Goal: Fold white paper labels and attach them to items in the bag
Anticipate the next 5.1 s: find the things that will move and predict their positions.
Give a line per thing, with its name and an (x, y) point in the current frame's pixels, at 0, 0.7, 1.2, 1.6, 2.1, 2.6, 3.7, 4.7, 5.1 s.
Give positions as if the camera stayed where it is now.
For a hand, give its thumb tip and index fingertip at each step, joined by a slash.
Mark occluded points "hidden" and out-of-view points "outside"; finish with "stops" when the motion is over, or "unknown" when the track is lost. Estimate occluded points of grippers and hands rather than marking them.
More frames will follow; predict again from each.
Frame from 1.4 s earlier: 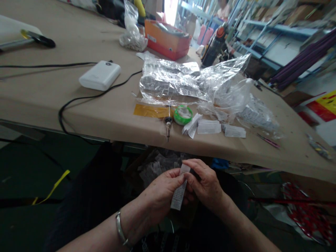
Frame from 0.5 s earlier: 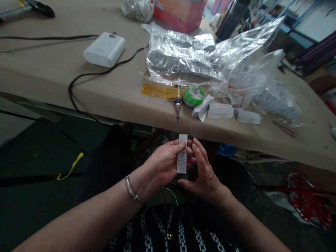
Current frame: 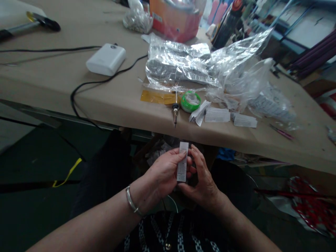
white paper label: (183, 162) (182, 162) (180, 163) (179, 160) (183, 168) (177, 155) (174, 147) (173, 131) (173, 127)
left hand: (188, 154)/(193, 153) (191, 153)/(192, 161) (190, 153)/(190, 161) (187, 151)/(188, 158) (193, 159)/(192, 172) (184, 149)/(185, 161) (181, 148)/(182, 156) (172, 130)/(174, 133) (172, 128)/(174, 132)
right hand: (180, 181)/(190, 152) (190, 148)/(186, 141) (186, 152)/(179, 141) (185, 147)/(184, 146) (194, 157)/(182, 155) (184, 146)/(184, 148) (178, 143)/(179, 146) (177, 130)/(177, 134) (177, 129)/(176, 132)

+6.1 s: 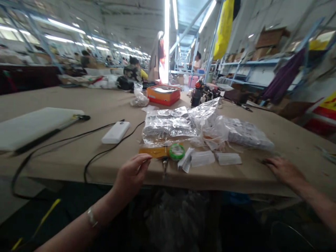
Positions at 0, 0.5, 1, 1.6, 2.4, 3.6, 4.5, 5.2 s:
red thread snips: (266, 162) (228, 175) (177, 181) (172, 184) (171, 180) (172, 185) (171, 186) (171, 183)
left hand: (150, 163)/(153, 159) (155, 155)/(166, 151) (159, 155)/(169, 151) stops
right hand: (267, 160)/(266, 163) (232, 179)/(231, 177) (182, 184)/(178, 184) (181, 183)/(175, 183) (182, 181)/(176, 181) (176, 190)/(170, 187) (173, 191)/(169, 194) (175, 183)/(172, 187)

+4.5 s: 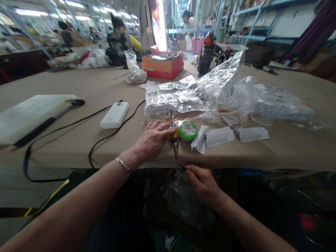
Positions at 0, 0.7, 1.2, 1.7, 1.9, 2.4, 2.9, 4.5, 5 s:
red thread snips: (183, 168) (184, 166) (183, 167) (181, 166) (179, 171) (177, 173) (178, 173) (179, 172) (197, 182)
right hand: (187, 173)/(182, 177) (188, 166)/(186, 170) (187, 169)/(184, 170) (183, 168)/(182, 168) (182, 171)/(180, 169) (180, 172)/(179, 169) (179, 171)/(179, 168) (174, 171)/(169, 175) (192, 185)/(185, 184)

